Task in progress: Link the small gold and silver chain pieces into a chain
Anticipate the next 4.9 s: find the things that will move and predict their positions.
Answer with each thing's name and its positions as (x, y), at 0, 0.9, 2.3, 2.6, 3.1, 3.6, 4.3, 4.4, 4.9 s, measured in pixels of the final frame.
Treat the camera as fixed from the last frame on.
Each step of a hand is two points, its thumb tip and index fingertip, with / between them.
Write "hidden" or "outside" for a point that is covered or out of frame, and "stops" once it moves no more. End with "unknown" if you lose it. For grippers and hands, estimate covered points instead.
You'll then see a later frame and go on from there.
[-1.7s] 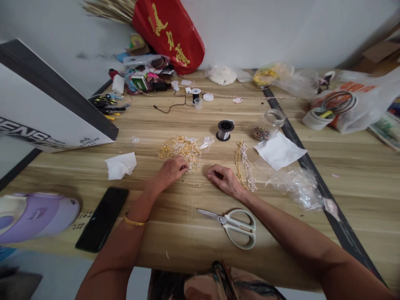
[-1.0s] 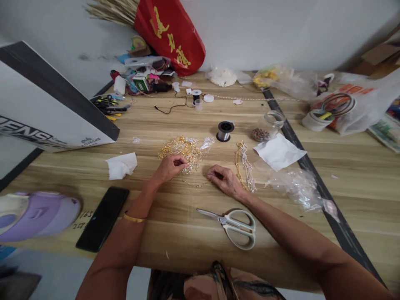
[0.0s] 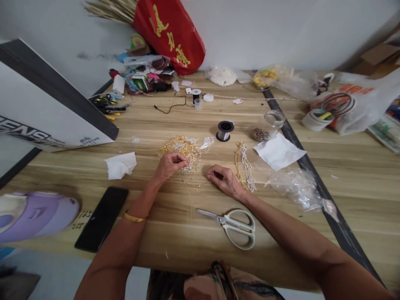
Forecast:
small gold chain piece: (187, 163) (189, 168) (203, 172) stops
left hand: (189, 163)/(186, 163) (190, 170)/(191, 170) (205, 174)/(202, 172) (205, 174)/(202, 171) (206, 175)/(203, 172) stops

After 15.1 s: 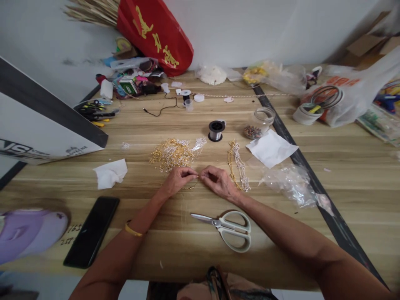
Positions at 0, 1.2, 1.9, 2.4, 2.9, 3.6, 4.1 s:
left hand: (197, 177)/(198, 177) (197, 177)/(198, 176) (198, 178)/(198, 177) (198, 179)/(197, 178) (197, 177)/(196, 177) (192, 172)/(191, 171) (189, 168)/(188, 168)

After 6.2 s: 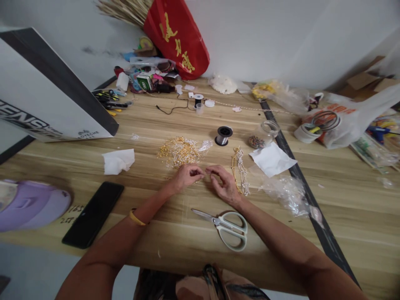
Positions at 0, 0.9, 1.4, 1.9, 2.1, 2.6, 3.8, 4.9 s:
left hand: (204, 176)/(204, 176) (200, 178)/(201, 180) (202, 178)/(202, 179) (203, 173)/(204, 166) (202, 171)/(202, 167) (202, 172)/(201, 170) (207, 176)/(204, 175) (205, 178)/(207, 169)
right hand: (211, 178)/(206, 171) (206, 184)/(196, 177) (205, 179)/(203, 179) (206, 177)/(205, 175) (207, 176)/(206, 175) (208, 176)/(207, 175) (205, 179)/(205, 178) (207, 176)/(207, 178)

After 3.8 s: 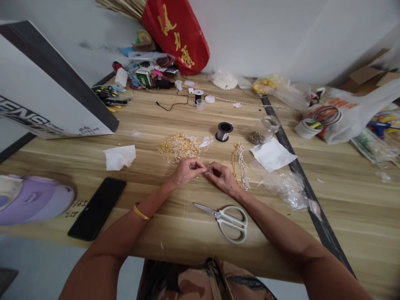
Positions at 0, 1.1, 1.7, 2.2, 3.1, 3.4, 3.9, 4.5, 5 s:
left hand: (208, 171)/(205, 170) (206, 173)/(207, 165) (205, 178)/(207, 169) (206, 177)/(207, 176) (207, 179)/(206, 178) (207, 180)/(207, 178) (207, 180)/(206, 179) (207, 169)/(203, 174) (205, 169)/(203, 174)
right hand: (205, 174)/(206, 173) (208, 171)/(207, 172) (210, 169)/(210, 170) (211, 168)/(211, 170) (211, 167)/(211, 170) (211, 167)/(211, 170) (210, 168)/(210, 170) (206, 173)/(206, 175) (207, 172)/(208, 175)

